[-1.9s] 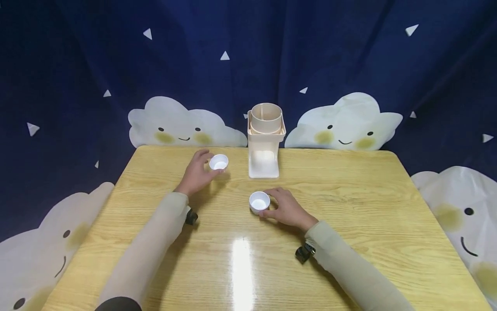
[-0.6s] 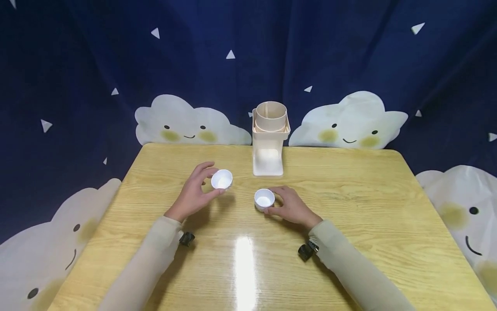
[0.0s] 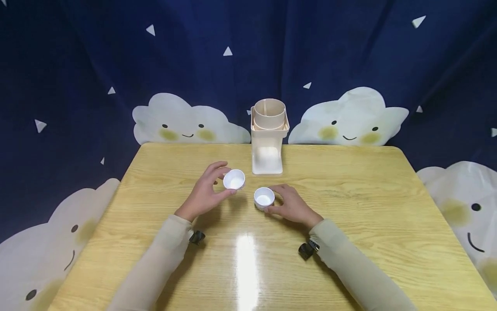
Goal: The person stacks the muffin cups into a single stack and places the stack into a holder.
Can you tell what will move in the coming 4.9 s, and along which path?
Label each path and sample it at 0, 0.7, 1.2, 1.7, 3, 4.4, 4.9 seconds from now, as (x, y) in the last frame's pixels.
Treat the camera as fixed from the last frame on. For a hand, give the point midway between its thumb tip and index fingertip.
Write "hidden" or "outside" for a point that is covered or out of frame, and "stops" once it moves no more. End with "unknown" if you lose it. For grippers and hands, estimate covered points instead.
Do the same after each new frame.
white muffin cup: (235, 180) (239, 185) (240, 187) (242, 186) (253, 187) (261, 192) (263, 197)
left hand: (237, 181) (240, 185) (241, 187) (243, 187) (254, 187) (262, 191) (262, 191)

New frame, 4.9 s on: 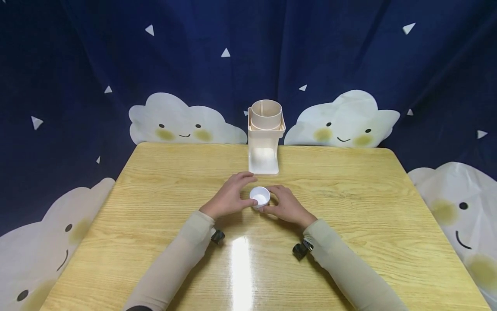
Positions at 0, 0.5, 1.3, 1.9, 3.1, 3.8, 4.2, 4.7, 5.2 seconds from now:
white muffin cup: (260, 196) (260, 196) (261, 197) (270, 199) (292, 187) (294, 177) (296, 167) (298, 152) (297, 136)
white muffin cup: (260, 201) (260, 200) (261, 201) (270, 204) (292, 192) (293, 181) (296, 172) (298, 157) (297, 141)
left hand: (259, 190) (247, 175) (239, 171) (253, 168) (265, 175) stops
right hand: (263, 199) (263, 199) (263, 199) (271, 201) (293, 189) (296, 180) (299, 170) (300, 156) (299, 139)

